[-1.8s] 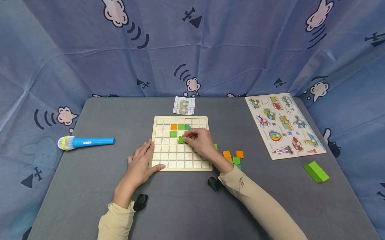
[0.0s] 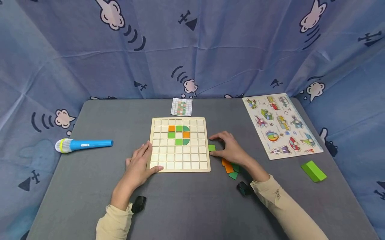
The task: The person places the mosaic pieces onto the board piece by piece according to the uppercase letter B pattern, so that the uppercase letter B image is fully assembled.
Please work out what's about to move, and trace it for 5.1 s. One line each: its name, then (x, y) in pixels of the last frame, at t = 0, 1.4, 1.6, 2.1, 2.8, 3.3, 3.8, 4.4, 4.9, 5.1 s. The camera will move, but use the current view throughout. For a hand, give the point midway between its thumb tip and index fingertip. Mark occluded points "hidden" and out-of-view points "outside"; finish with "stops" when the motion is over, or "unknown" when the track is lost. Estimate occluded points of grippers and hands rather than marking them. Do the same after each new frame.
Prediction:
orange square tile: (226, 162) (221, 148) (214, 149) (194, 144) (173, 141) stops
right hand: (216, 146) (223, 149) (217, 150) (197, 145) (179, 142) (177, 142) (176, 142) (191, 146) (209, 148) (212, 149)

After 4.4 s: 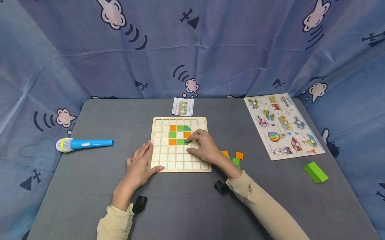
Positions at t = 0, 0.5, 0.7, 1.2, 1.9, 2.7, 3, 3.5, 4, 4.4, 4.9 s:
light green square tile: (213, 148) (213, 148) (213, 148) (213, 148) (210, 147) (180, 144) (178, 145) (173, 148) stops
right hand: (193, 146) (211, 148) (213, 149) (217, 152) (214, 147) (189, 143) (183, 143) (180, 147) (179, 148) (183, 148) (213, 148)

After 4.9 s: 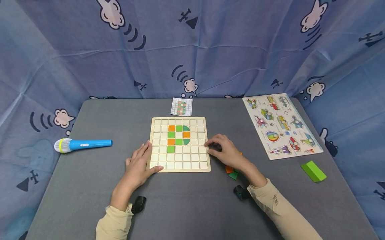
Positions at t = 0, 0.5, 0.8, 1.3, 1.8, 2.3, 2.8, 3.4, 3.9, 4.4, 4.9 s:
orange square tile: (241, 154) (241, 154) (239, 154) (226, 152) (206, 148) (188, 152) (179, 149) stops
right hand: (212, 148) (237, 151) (243, 154) (230, 152) (212, 148) (194, 151) (186, 148) (185, 150) (196, 150) (216, 155) (233, 159)

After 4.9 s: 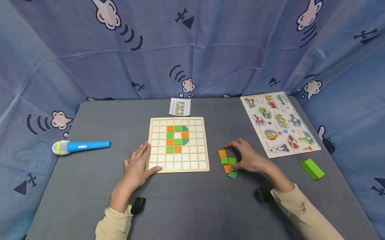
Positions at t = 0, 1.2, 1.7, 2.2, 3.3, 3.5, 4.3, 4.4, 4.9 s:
dark green quarter-circle tile: (235, 167) (216, 151) (202, 148) (189, 148) (185, 149) stops
right hand: (232, 158) (223, 151) (207, 148) (195, 146) (200, 146) (209, 144) (234, 149) (234, 151) (238, 156)

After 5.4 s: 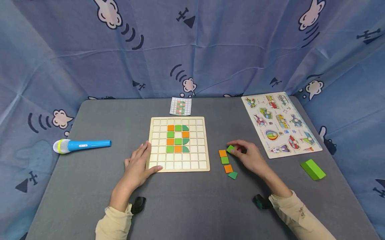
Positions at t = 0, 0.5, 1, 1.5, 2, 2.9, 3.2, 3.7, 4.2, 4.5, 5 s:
light green square tile: (230, 149) (211, 152) (190, 157) (186, 157) stops
orange square tile: (223, 153) (223, 153) (223, 153) (223, 153) (223, 153) (231, 155) (231, 155) (231, 157) stops
right hand: (235, 149) (215, 151) (197, 155) (193, 154) (199, 153) (227, 159) (233, 161) stops

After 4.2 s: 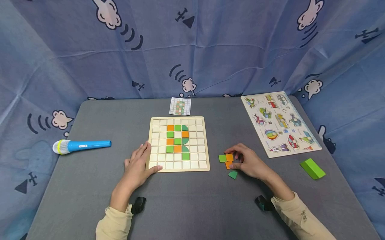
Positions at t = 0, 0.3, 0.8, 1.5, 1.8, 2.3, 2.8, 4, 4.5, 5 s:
dark green quarter-circle tile: (233, 175) (233, 175) (233, 175) (233, 175) (233, 175) (233, 175) hidden (211, 163) (188, 165) (185, 165)
right hand: (233, 159) (234, 160) (233, 161) (231, 161) (229, 161) (227, 160) (234, 167) (217, 165) (196, 164) (192, 163)

